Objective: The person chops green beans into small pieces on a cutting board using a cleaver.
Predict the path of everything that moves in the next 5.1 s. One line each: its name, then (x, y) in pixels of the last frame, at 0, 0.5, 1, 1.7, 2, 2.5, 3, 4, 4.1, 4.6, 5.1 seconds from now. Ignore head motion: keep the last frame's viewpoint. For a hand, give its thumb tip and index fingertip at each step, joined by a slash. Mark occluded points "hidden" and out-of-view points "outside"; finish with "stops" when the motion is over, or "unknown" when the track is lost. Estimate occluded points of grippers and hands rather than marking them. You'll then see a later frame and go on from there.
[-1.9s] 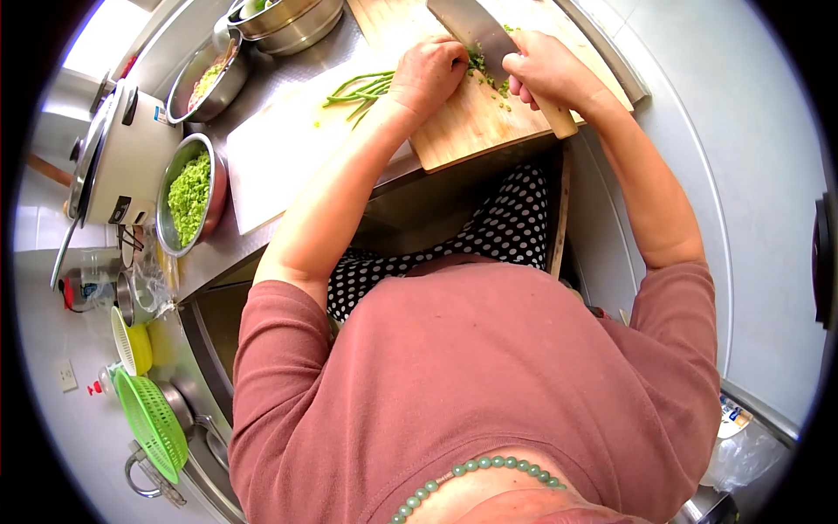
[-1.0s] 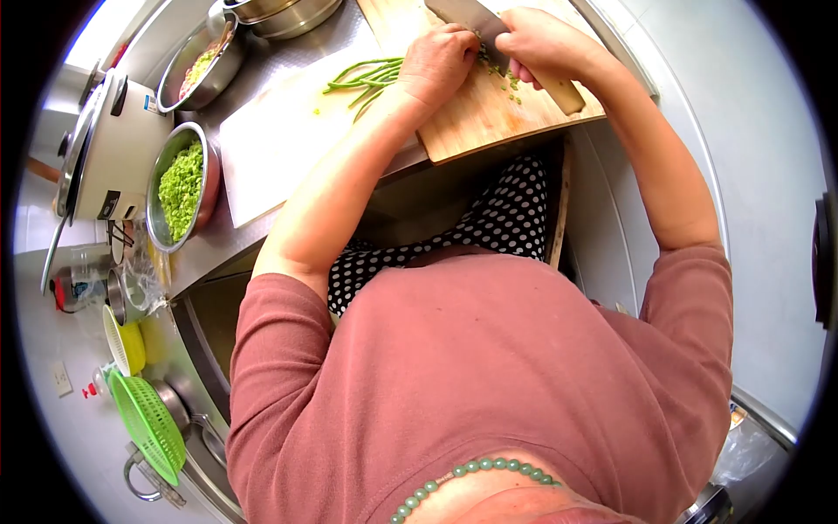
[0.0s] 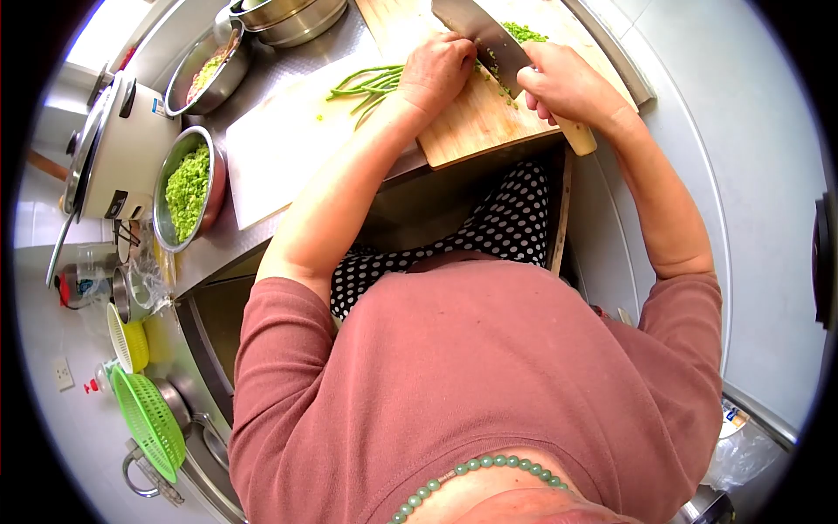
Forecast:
cleaver with wooden handle: (501, 55) (483, 35) (502, 49) (481, 39) (484, 38) (504, 50) (505, 57) (505, 55) (507, 58) (487, 50) (495, 49)
right hand: (531, 75)/(531, 83) (502, 46)/(503, 51) (532, 71)/(531, 78) (504, 59)/(511, 67) (510, 58)/(514, 63) (531, 70)/(536, 75) (535, 80)/(541, 87) (537, 75)/(539, 83) (538, 79)/(540, 86) (512, 66)/(517, 73) (520, 68)/(522, 73)

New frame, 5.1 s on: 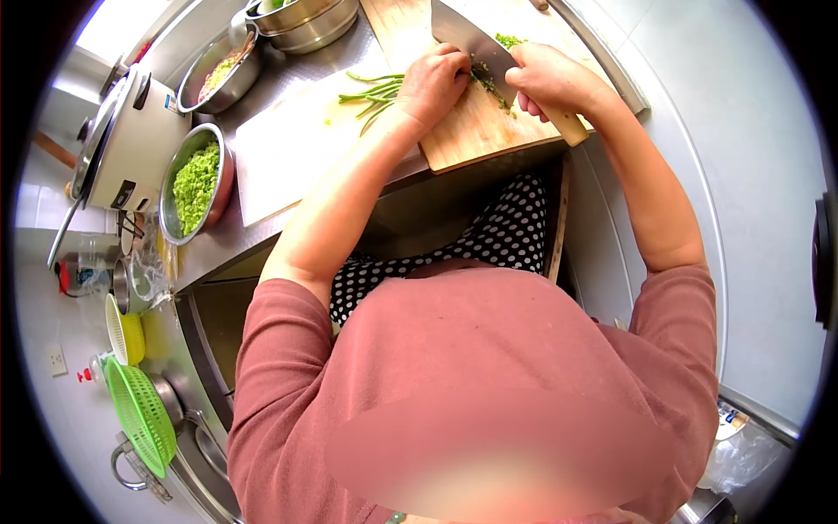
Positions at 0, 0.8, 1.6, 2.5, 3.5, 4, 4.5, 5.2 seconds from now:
cleaver with wooden handle: (495, 60) (496, 66) (501, 65) (489, 59) (497, 70) (484, 59) (502, 75) (502, 79)
right hand: (517, 79)/(520, 84) (520, 83)/(525, 89) (525, 86)/(525, 96) (513, 75)/(517, 82) (525, 90)/(531, 104) (510, 75)/(512, 82) (529, 92)/(536, 102) (530, 98)/(539, 108)

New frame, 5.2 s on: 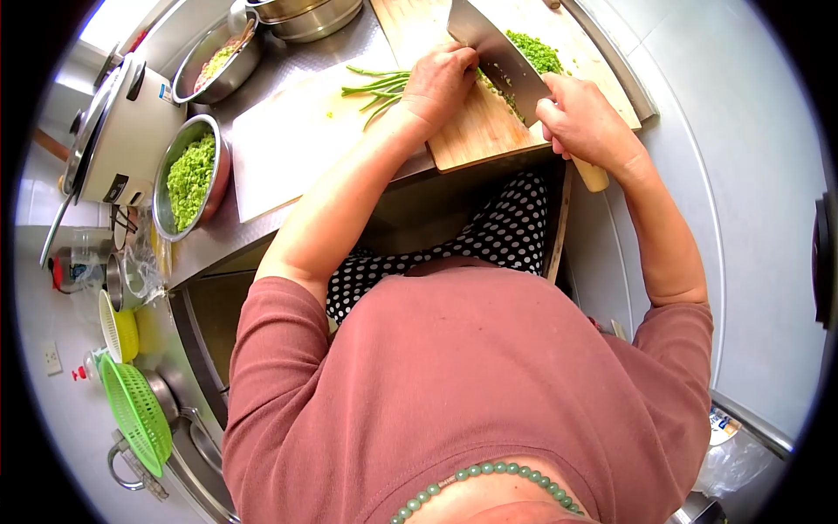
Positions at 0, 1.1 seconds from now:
right hand: (546, 100)/(553, 111) (537, 85)/(537, 92)

